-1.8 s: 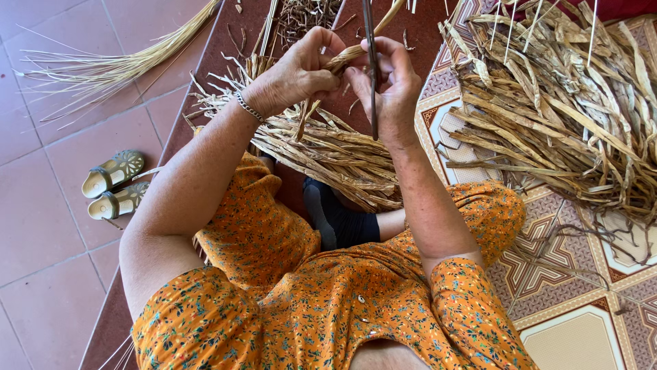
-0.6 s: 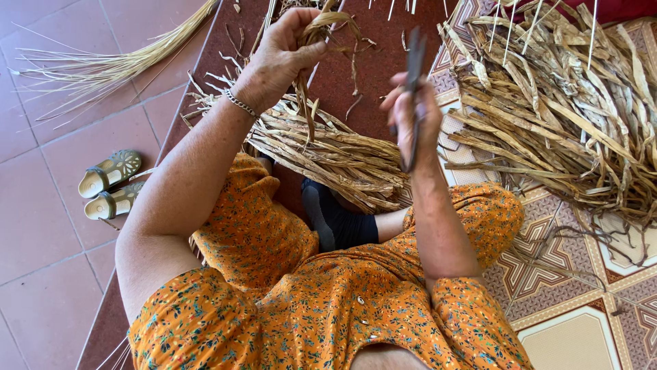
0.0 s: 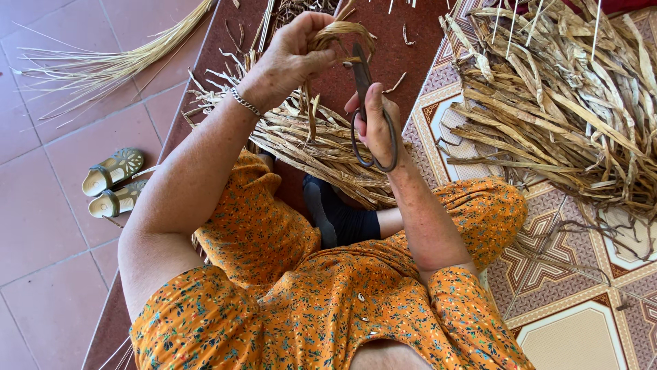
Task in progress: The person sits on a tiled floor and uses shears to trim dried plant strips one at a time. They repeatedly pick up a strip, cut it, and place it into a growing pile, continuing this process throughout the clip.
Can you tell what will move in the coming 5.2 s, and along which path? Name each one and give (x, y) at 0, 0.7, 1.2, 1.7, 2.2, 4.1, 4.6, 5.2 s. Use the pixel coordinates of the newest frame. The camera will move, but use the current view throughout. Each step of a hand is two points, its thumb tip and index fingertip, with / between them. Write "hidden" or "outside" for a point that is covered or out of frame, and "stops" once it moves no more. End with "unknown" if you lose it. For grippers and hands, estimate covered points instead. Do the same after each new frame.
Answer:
dark metal shears: (366, 103) (368, 104) (376, 113) (366, 96) (365, 112) (443, 111) (491, 134) (454, 151)
small bunch of dried plant strips: (320, 37) (318, 36) (301, 21) (306, 23) (294, 33) hidden (278, 84) (231, 100)
left hand: (334, 59)/(337, 31) (335, 52)/(340, 27) (315, 23)/(319, 21) (322, 25)/(328, 23) (299, 3)/(306, 21) unknown
right hand: (379, 88)/(350, 110) (386, 91)/(354, 112) (354, 114)/(373, 99) (342, 98)/(371, 87) (348, 110)/(371, 108) (461, 92)/(423, 106) (515, 122)/(486, 122) (448, 134)/(461, 134)

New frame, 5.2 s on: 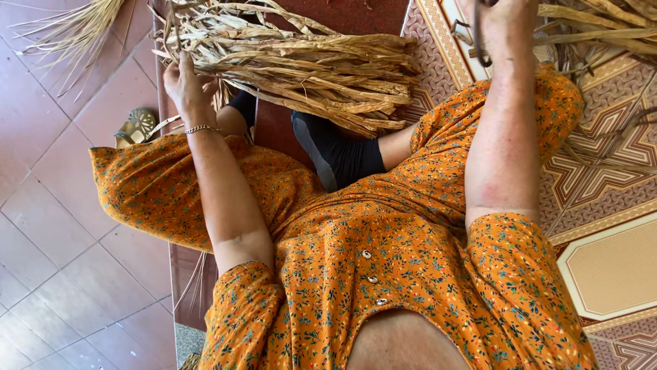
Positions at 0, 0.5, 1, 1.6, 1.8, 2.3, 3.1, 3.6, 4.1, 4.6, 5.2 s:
dark metal shears: (478, 23) (479, 2) outside outside outside outside outside outside outside outside outside
few long dried plant strips: hidden hidden (572, 20) (594, 14) (601, 0) outside outside outside outside outside outside
left hand: (177, 55)/(180, 56) (370, 40)/(366, 18) outside (502, 35)/(511, 30) (498, 20)/(512, 15) outside outside outside outside outside outside
right hand: outside (456, 7)/outside outside outside outside outside outside outside outside outside outside

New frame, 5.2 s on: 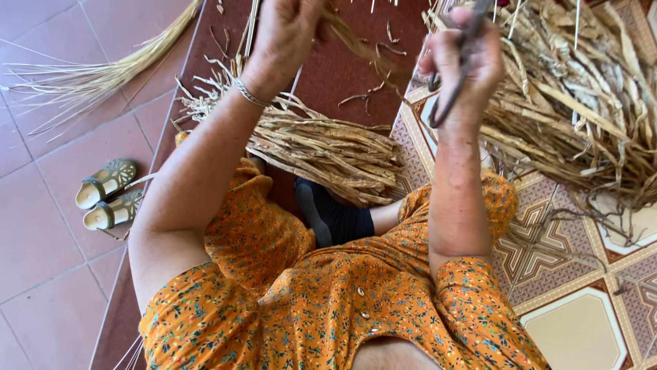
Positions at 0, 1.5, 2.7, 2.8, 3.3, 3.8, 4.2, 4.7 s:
dark metal shears: (462, 57) (516, 93) (376, 95) (375, 95) (374, 76) (448, 101) (484, 121) (473, 139)
few long dried plant strips: (354, 46) (327, 64) (337, 44) (337, 45) (332, 47) (252, 79) (206, 98) (162, 115)
left hand: outside/(335, 7) (173, 3)/outside (338, 45)/(341, 51) (338, 45)/(341, 51) (332, 48)/(336, 51) unknown
right hand: (439, 33)/(445, 25) (488, 65)/(504, 75) (362, 95)/(365, 82) (364, 93)/(364, 82) (371, 66)/(361, 90) (463, 86)/(430, 105) (507, 108)/(474, 116) (491, 117)/(470, 129)

